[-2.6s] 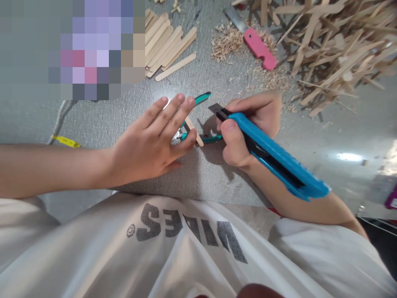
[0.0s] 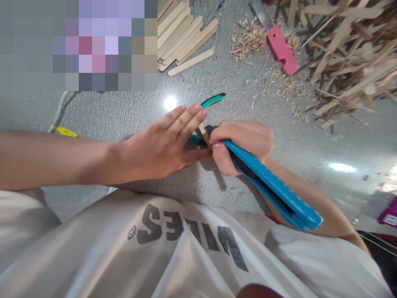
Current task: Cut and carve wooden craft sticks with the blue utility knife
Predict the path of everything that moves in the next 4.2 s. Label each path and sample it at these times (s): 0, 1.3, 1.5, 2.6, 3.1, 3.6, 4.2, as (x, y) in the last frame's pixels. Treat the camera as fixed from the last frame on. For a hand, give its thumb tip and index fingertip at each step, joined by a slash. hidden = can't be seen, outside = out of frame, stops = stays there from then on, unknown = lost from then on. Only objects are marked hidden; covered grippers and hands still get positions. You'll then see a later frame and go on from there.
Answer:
blue utility knife: (265, 180) (258, 174) (257, 173) (269, 174) (271, 173) (274, 175) (236, 163)
wooden craft stick: (204, 133) (203, 131) (203, 131) (205, 133) (205, 133) (207, 136) (199, 118)
left hand: (185, 156)/(210, 142) (183, 160)/(204, 145) (185, 160)/(207, 143) (184, 157)/(204, 145) (185, 158)/(204, 144) (191, 159)/(212, 144) (191, 117)/(197, 115)
right hand: (211, 142)/(212, 150) (210, 138)/(205, 144) (208, 138)/(204, 144) (213, 138)/(209, 146) (214, 138)/(207, 146) (219, 137)/(215, 144) (204, 129)/(204, 133)

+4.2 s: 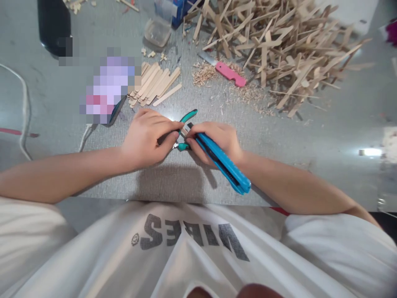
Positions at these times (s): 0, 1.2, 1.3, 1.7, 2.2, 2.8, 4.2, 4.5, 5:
blue utility knife: (220, 161) (224, 147) (231, 152) (232, 157) (234, 159) (234, 160) (244, 166) stops
wooden craft stick: (184, 132) (173, 142) (176, 142) (176, 114) (175, 118) (173, 116) (187, 122) (187, 126) (189, 129)
green-handled needle-nose pliers: (181, 134) (199, 107) (202, 105) stops
left hand: (176, 132)/(183, 129) (175, 129)/(177, 123) (176, 132)/(177, 130) (171, 116)/(166, 120) (165, 130)/(171, 122) (160, 126)/(159, 133) (208, 124)/(187, 121) (204, 143)/(190, 112) (198, 144)/(191, 106)
right hand: (189, 139)/(188, 141) (198, 119)/(207, 120) (200, 123)/(207, 124) (199, 129)/(205, 133) (201, 129)/(204, 132) (200, 130)/(205, 132) (204, 138)/(208, 141) (199, 147)/(202, 147) (195, 149)/(198, 147)

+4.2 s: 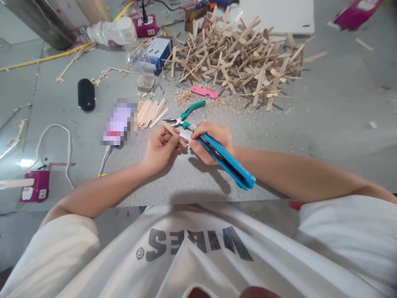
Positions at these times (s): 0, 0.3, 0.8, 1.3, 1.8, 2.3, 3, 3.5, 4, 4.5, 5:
blue utility knife: (226, 160) (224, 161) (222, 160) (221, 161) (219, 165) (225, 169) (228, 153) (228, 152) (225, 157) stops
wooden craft stick: (174, 134) (179, 137) (180, 140) (180, 140) (181, 139) (183, 144) (181, 141) stops
left hand: (187, 132)/(177, 134) (193, 148)/(180, 127) (188, 150)/(179, 122) (188, 149)/(180, 123) (190, 149)/(182, 125) (187, 156)/(186, 129) (190, 155)/(184, 124) (189, 148)/(180, 124) stops
right hand: (188, 143)/(192, 145) (185, 151)/(189, 151) (185, 153)/(185, 152) (184, 152)/(184, 151) (184, 151)/(186, 153) (186, 152)/(187, 156) (185, 149)/(188, 152) (191, 147)/(187, 146) (188, 150)/(186, 148) (186, 149)/(185, 145) (186, 149)/(187, 144)

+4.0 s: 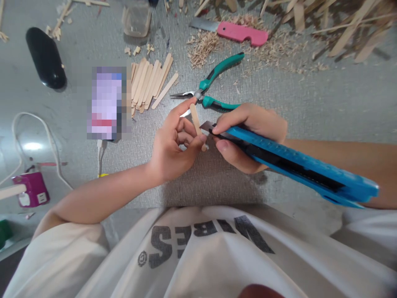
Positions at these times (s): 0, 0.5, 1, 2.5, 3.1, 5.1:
blue utility knife: (292, 164) (288, 163) (284, 163) (303, 151) (283, 150) (287, 156)
left hand: (210, 137)/(195, 100) (208, 138)/(196, 102) (206, 137)/(196, 101) (207, 145)/(201, 119) (210, 145)/(201, 117) (219, 132)/(197, 137)
right hand: (213, 144)/(210, 142) (210, 142)/(209, 138) (210, 142)/(212, 136) (211, 141)/(216, 135) (212, 137)/(209, 132) (223, 145)/(209, 132)

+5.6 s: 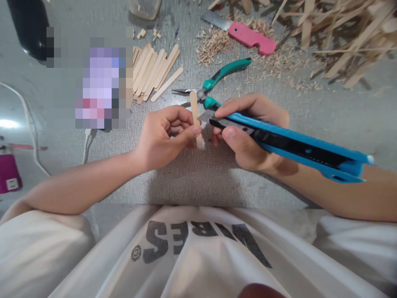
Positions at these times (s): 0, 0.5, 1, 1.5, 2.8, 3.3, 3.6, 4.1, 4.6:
blue utility knife: (284, 161) (287, 156) (289, 152) (283, 141) (285, 151) (265, 169) (253, 180) (281, 146) (282, 147)
wooden craft stick: (197, 119) (195, 119) (195, 132) (197, 133) (199, 136) (200, 134) (202, 135) (200, 135) (205, 117)
left hand: (222, 130)/(193, 134) (204, 128)/(195, 101) (189, 144)/(199, 119) (183, 142)/(197, 129) (199, 146)/(197, 123) (200, 142)/(191, 128) (198, 140)/(191, 130) (203, 142)/(194, 127) (207, 135)/(195, 117)

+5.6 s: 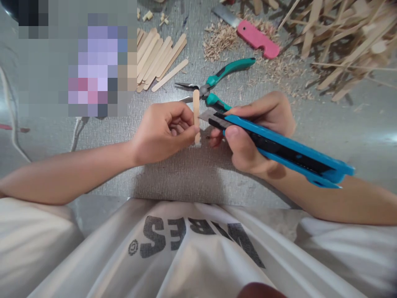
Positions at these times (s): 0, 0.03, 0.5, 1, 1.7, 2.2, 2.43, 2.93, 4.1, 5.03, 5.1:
blue utility knife: (279, 149) (279, 148) (278, 134) (274, 140) (249, 158) (262, 156) (273, 150) (270, 137) (271, 145) (271, 130) (272, 133)
wooden craft stick: (197, 117) (197, 116) (197, 113) (197, 110) (195, 113) (194, 114) (195, 114) (195, 112) (194, 114) (196, 108) (195, 107)
left hand: (200, 131)/(190, 134) (200, 131)/(190, 134) (212, 130)/(190, 131) (206, 125)/(188, 129) (196, 125)/(190, 123) (202, 127)/(188, 127) (215, 129)/(187, 126) (219, 126)/(185, 123) (218, 129)/(186, 124) (220, 123)/(189, 120) (220, 122)/(190, 119)
right hand: (223, 128)/(224, 117) (223, 128)/(224, 117) (230, 124)/(233, 108) (226, 123)/(222, 109) (201, 136)/(215, 114) (201, 141)/(215, 122) (209, 137)/(222, 119) (219, 134)/(231, 112) (209, 134)/(224, 118) (225, 126)/(236, 106) (224, 125)/(233, 105)

